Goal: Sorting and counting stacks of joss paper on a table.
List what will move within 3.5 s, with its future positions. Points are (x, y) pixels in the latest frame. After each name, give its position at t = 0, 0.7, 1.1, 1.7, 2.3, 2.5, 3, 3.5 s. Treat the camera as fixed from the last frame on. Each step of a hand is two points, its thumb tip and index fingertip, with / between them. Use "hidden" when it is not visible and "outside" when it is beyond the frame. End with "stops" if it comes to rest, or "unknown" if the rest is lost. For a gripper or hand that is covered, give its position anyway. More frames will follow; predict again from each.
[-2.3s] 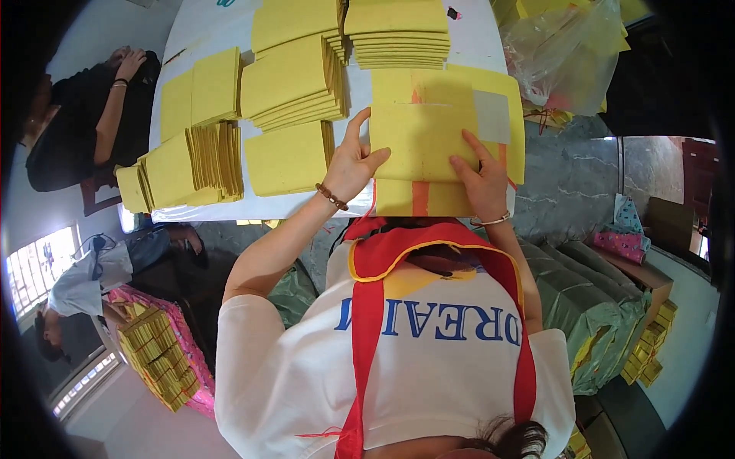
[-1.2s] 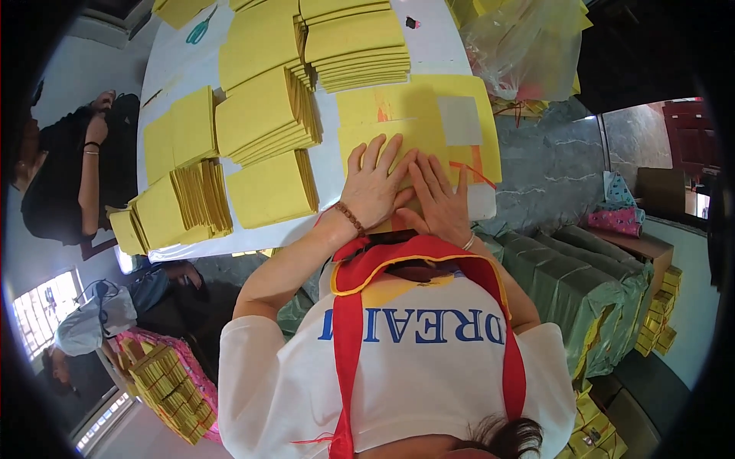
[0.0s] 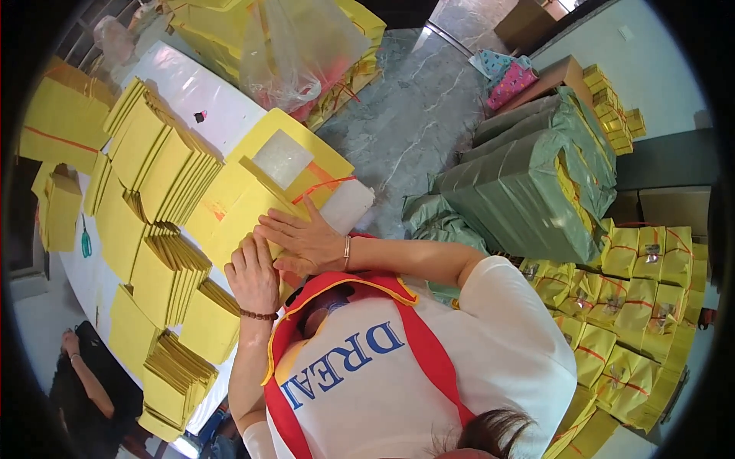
folded yellow joss paper bundle: (255, 216) (186, 330) (202, 331) (204, 329) (193, 339) stops
stack of silver-foiled yellow joss paper: (239, 212) (239, 212) (239, 212) (239, 212) (251, 237) (252, 229) (252, 238) (252, 238)
left hand: (261, 259)/(251, 231) (208, 351)/(192, 331) (224, 341)/(216, 320) (237, 330)/(219, 318) (261, 265)/(239, 256) (261, 257)/(237, 250) (293, 286)/(278, 264) (281, 278)/(279, 273)
right hand: (276, 266)/(260, 227) (297, 245)/(275, 217) (295, 247)/(271, 221) (293, 247)/(269, 222) (297, 219)/(281, 192) (296, 209)/(281, 185) (294, 216)/(287, 219) (296, 207)/(290, 223)

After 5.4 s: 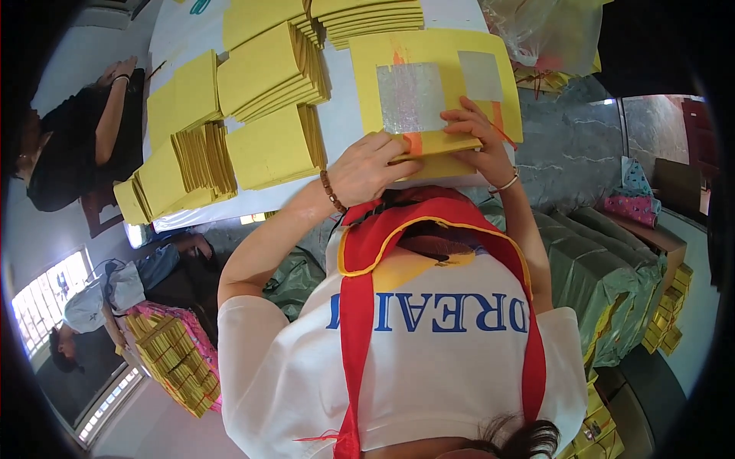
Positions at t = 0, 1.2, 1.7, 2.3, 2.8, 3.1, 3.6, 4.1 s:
folded yellow joss paper bundle: (411, 101) (411, 98) (411, 100) (413, 98) (415, 134) (415, 110) stops
left hand: (398, 178)/(415, 163) (397, 171)/(405, 159) (398, 178)/(409, 163) (381, 153)/(390, 116) (366, 169)/(381, 155) (371, 128)/(363, 136) (372, 116)/(364, 124) (421, 147)/(432, 108)
right hand: (451, 153)/(446, 135) (454, 151)/(450, 136) (454, 151)/(449, 135) (454, 143)/(452, 132) (458, 169)/(454, 153) (452, 128)/(451, 109) (444, 115)/(452, 89) (441, 118)/(451, 92)

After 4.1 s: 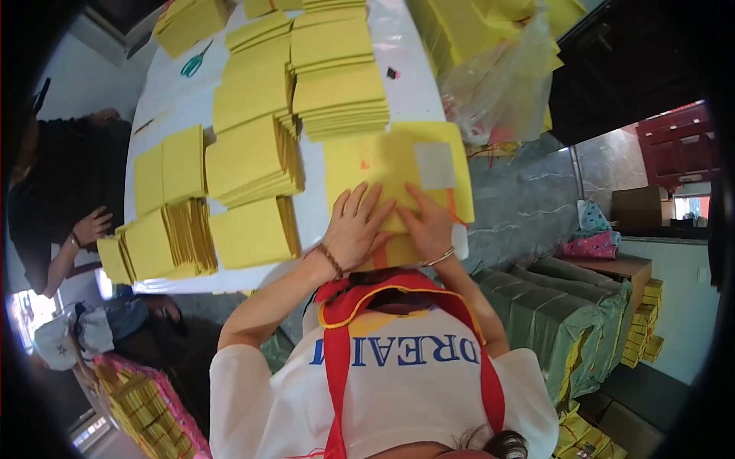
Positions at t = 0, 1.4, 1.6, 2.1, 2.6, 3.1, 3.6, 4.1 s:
folded yellow joss paper bundle: (377, 202) (339, 211) (254, 230) (247, 229) (259, 229) stops
left hand: (384, 234)/(394, 200) (333, 232)/(344, 201) (257, 248)/(261, 221) (251, 248)/(257, 224) (273, 258)/(267, 233) (303, 239)/(302, 227) (364, 262)/(365, 254) (360, 243)/(357, 240)
right hand: (402, 208)/(411, 183) (436, 216)/(432, 201) (419, 219)/(417, 209) (417, 218)/(414, 211) (408, 222)/(406, 214) (407, 228)/(405, 215) (418, 222)/(410, 222) (438, 213)/(412, 219)

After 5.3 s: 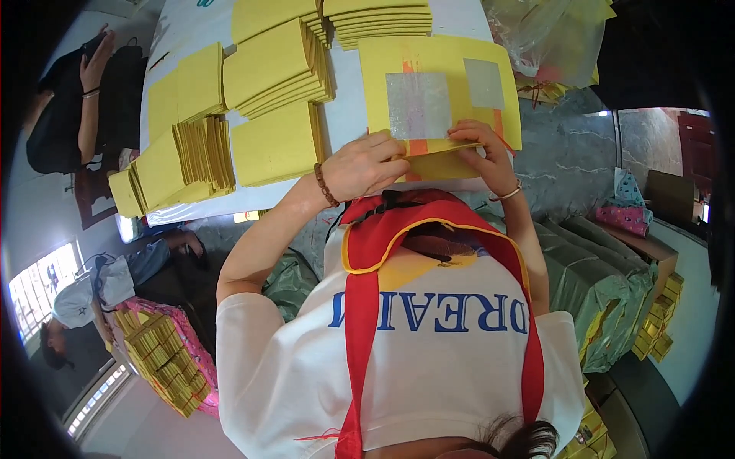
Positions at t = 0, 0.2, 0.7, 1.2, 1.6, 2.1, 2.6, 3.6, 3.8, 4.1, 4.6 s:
folded yellow joss paper bundle: (418, 103) (418, 102) (421, 119) (425, 124) (416, 114) (415, 113) (413, 114) (383, 114) (282, 134) (283, 147) (283, 146)
left hand: (397, 174)/(402, 165) (393, 162)/(392, 156) (369, 147)/(390, 130) (378, 146)/(379, 136) (378, 122)/(378, 128) (375, 118)/(362, 107) (428, 148)/(435, 115) (365, 144)/(381, 106) (277, 159)/(285, 127) (284, 172)/(289, 146) (277, 153)/(281, 143)
right hand: (459, 155)/(455, 138) (462, 158)/(457, 141) (464, 158)/(462, 138) (457, 156)/(457, 142) (452, 127)/(462, 104) (451, 127)/(460, 107) (447, 129)/(460, 101) (493, 129)/(490, 103) (470, 134)/(464, 117) (456, 139)/(452, 130) (381, 156)/(364, 142)

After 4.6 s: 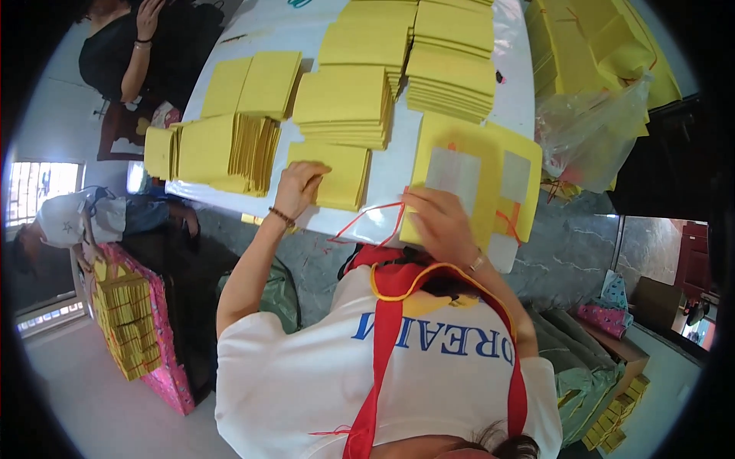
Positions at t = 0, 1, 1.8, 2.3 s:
left hand: (318, 179)/(325, 172) (426, 249)/(444, 230) (433, 226)/(430, 222) (434, 221)/(435, 218)
right hand: (415, 219)/(406, 202) (475, 214)/(477, 204) (490, 209)/(476, 205) (499, 210)/(477, 207)

